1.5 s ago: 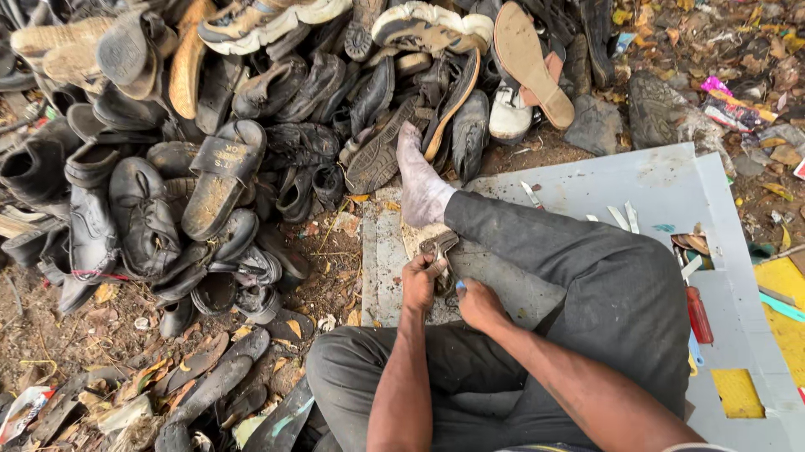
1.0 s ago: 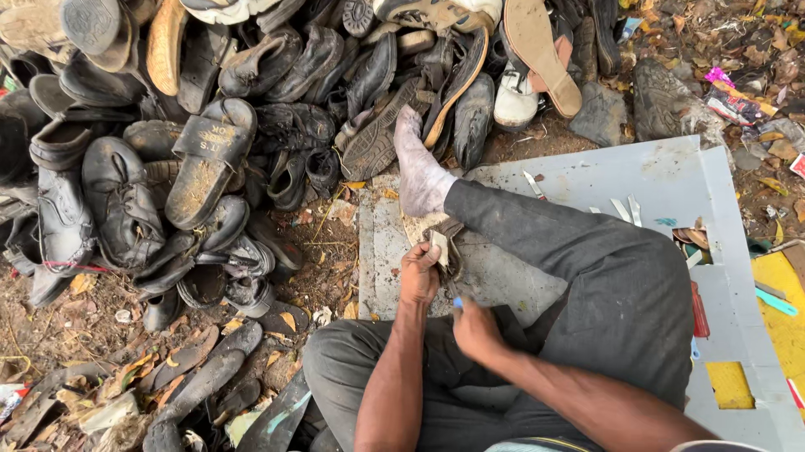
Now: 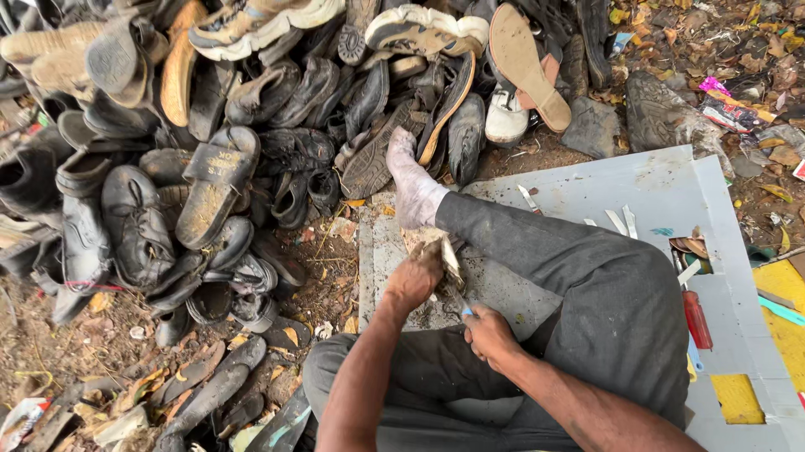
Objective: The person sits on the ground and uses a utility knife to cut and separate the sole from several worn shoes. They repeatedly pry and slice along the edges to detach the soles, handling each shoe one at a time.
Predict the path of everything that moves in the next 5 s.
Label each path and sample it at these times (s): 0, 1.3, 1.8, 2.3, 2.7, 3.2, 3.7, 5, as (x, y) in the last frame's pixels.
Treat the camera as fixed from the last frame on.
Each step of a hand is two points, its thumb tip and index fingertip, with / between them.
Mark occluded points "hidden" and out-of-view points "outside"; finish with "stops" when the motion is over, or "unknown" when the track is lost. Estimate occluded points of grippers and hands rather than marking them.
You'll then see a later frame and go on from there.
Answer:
blue-handled utility knife: (463, 305) (424, 264) (417, 258) (422, 281) (418, 286) (414, 288) (407, 282) (438, 278)
worn beige shoe with dirty brown sole: (430, 255) (373, 284) (366, 281) (371, 289) (369, 289) (364, 287) (365, 284) (399, 266)
left hand: (432, 275)/(433, 274) (402, 256)/(399, 255) (402, 257)/(400, 258) (396, 255)/(393, 258) (392, 257)/(391, 261) (384, 257)/(381, 258) (383, 259)/(381, 262) (417, 252)/(407, 253)
right hand: (464, 315)/(460, 314) (433, 273)/(433, 274) (427, 272)/(429, 274) (423, 274)/(422, 276) (421, 292)/(424, 292) (424, 308)/(423, 310) (407, 291)/(413, 298) (439, 280)/(439, 271)

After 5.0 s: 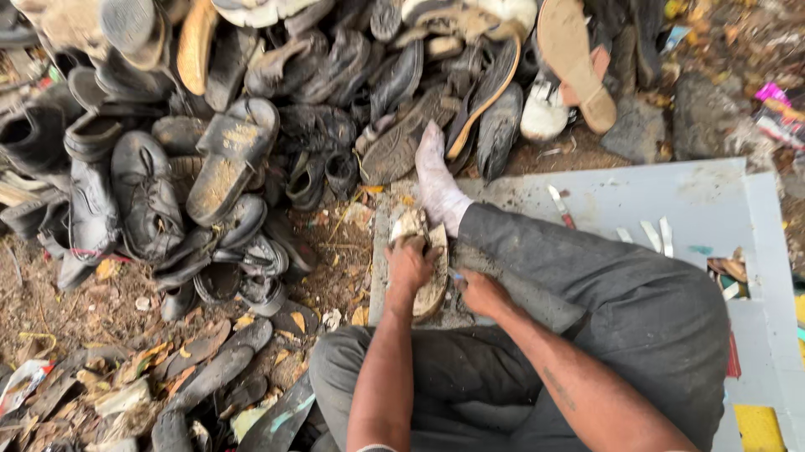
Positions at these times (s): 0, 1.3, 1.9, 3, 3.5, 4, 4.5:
blue-handled utility knife: (455, 276) (434, 329) (422, 366) (432, 251) (411, 236) (415, 250) (429, 286)
beige shoe upper with insole: hidden (387, 246) (382, 239) (366, 248) (366, 249) (364, 249) (364, 270)
left hand: (437, 247)/(426, 246) (387, 235)/(392, 233) (372, 239)/(379, 233) (405, 242)/(399, 237) (400, 235)/(397, 247) (393, 241)/(392, 249) (350, 232)/(349, 236)
right hand: (456, 278)/(457, 268) (440, 338)/(443, 337) (418, 334)/(411, 345) (442, 268)/(441, 254) (426, 255)/(424, 241) (423, 279)/(417, 267) (441, 301)/(439, 288)

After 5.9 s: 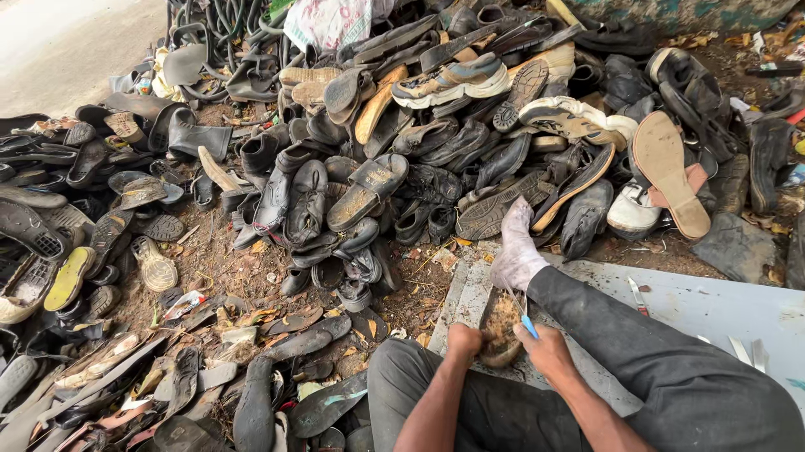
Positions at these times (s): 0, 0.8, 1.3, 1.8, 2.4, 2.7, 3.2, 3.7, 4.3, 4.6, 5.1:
blue-handled utility knife: (526, 319) (532, 307) (520, 303) (527, 307) (500, 305) (472, 276) (478, 284) (481, 300) (475, 317) (471, 335) (490, 337)
black strapped sandal with dark sole: (340, 245) (340, 245) (400, 261) (467, 289) (469, 290) (464, 284) (467, 283) (472, 279) (472, 282) (473, 283) (485, 291)
left hand: (489, 328)/(479, 328) (297, 225)/(295, 231) (390, 278)/(385, 275) (476, 303)/(475, 297) (472, 298)/(471, 295) (468, 303)/(470, 294) (470, 286)/(464, 288) (468, 282)/(464, 279) (466, 285)/(462, 281) (465, 282)/(460, 285) (489, 317)/(481, 312)
right hand: (519, 330)/(525, 344) (521, 319)/(527, 334) (511, 315)/(520, 332) (524, 321)/(524, 326) (501, 313)/(507, 312) (486, 295)/(491, 295) (486, 300)/(492, 303) (485, 312)/(482, 319) (474, 325)/(476, 333) (470, 335)/(473, 337) (493, 342)/(496, 345)

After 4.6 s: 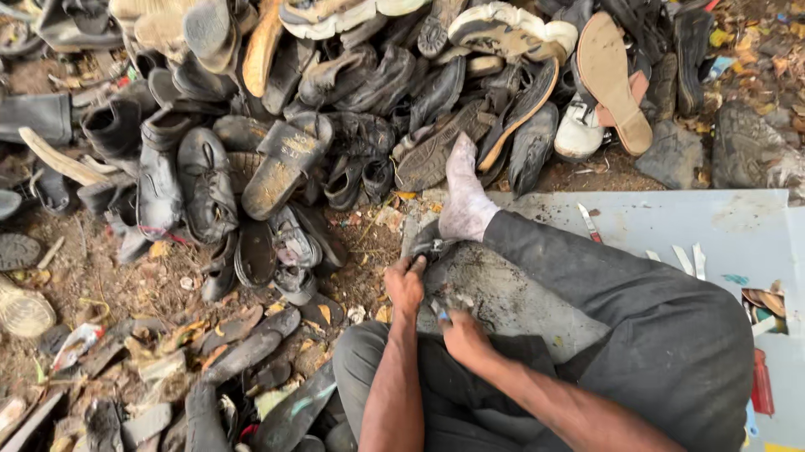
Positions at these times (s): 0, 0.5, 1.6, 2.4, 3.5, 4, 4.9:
blue-handled utility knife: (440, 311) (459, 306) (495, 318) (492, 304) (484, 275) (468, 283) (466, 295)
black strapped sandal with dark sole: (429, 251) (444, 258) (464, 267) (478, 264) (443, 270) (437, 260) (453, 253)
left hand: (424, 257)/(418, 260) (456, 289)/(446, 285) (471, 274)/(476, 276) (463, 261)/(476, 251) (479, 270)/(472, 268) (456, 244)/(449, 245) (441, 277)/(436, 272)
right hand: (440, 312)/(443, 312) (463, 311)/(465, 312) (495, 325)/(499, 326) (490, 316)/(488, 320) (488, 284)/(491, 281) (478, 302)/(478, 299) (472, 311)/(473, 305)

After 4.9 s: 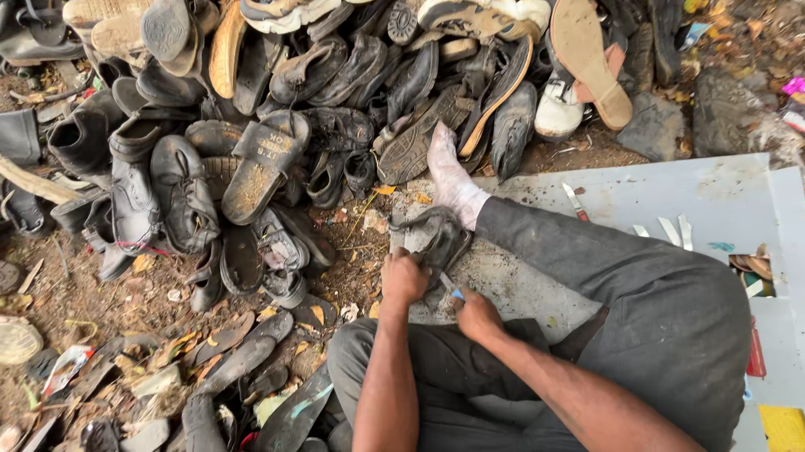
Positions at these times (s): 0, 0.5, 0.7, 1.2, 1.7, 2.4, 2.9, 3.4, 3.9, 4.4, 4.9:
blue-handled utility knife: (452, 288) (460, 254) (465, 256) (464, 288) (465, 312) (455, 316) (489, 301) (443, 249) (447, 280) (447, 312) (470, 346)
black strapped sandal with dark sole: (435, 246) (444, 244) (448, 237) (450, 242) (452, 245) (451, 267) (455, 262) (446, 260) (444, 261) (442, 273) (442, 273)
black sandal upper with straps and insole: hidden hidden hidden hidden hidden (421, 239) (398, 242) (381, 245) (375, 262) (388, 292) (377, 298)
left hand: (424, 271)/(419, 266) (444, 267)/(436, 266) (448, 275)/(437, 265) (448, 266)/(441, 263) (449, 264)/(446, 262) (430, 257)/(430, 258) (429, 264)/(420, 264) (422, 275)/(416, 273) (415, 278)/(408, 279) (404, 293)/(394, 298) (393, 302)/(385, 308)
right hand: (459, 303)/(459, 297) (471, 268)/(474, 262) (470, 267)/(474, 268) (470, 299)/(468, 298) (469, 316)/(467, 315) (451, 320)/(451, 323) (504, 313)/(509, 315) (463, 267)/(450, 248) (460, 289)/(445, 274) (463, 316)/(440, 302) (480, 343)/(465, 334)

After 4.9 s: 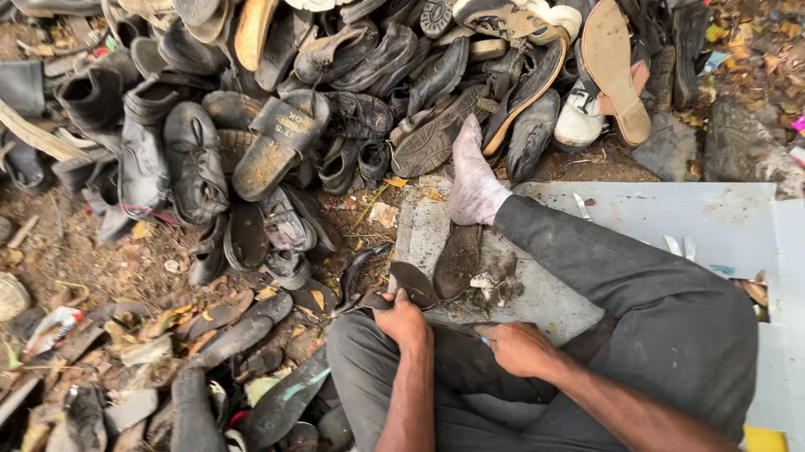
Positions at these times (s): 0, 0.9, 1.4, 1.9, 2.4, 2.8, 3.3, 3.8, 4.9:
blue-handled utility knife: (479, 336) (485, 272) (501, 269) (473, 271) (498, 244) (503, 250) (502, 242) (505, 239) (473, 251)
black sandal upper with straps and insole: (390, 281) (375, 256) hidden hidden hidden hidden hidden hidden hidden
left hand: (405, 287)/(396, 291) (409, 259)/(397, 272) (194, 346)/(200, 353) (386, 312)/(393, 302) (384, 307)/(382, 299) (289, 380)/(290, 369) (443, 276)/(434, 285) (433, 264)/(432, 265) (301, 119)/(284, 126)
right hand: (490, 334)/(475, 325) (503, 287)/(495, 271) (510, 282)/(512, 267) (491, 292)/(490, 269) (493, 281)/(494, 266) (499, 277)/(503, 268) (499, 272)/(502, 265) (502, 268)/(504, 257) (472, 274)/(474, 267)

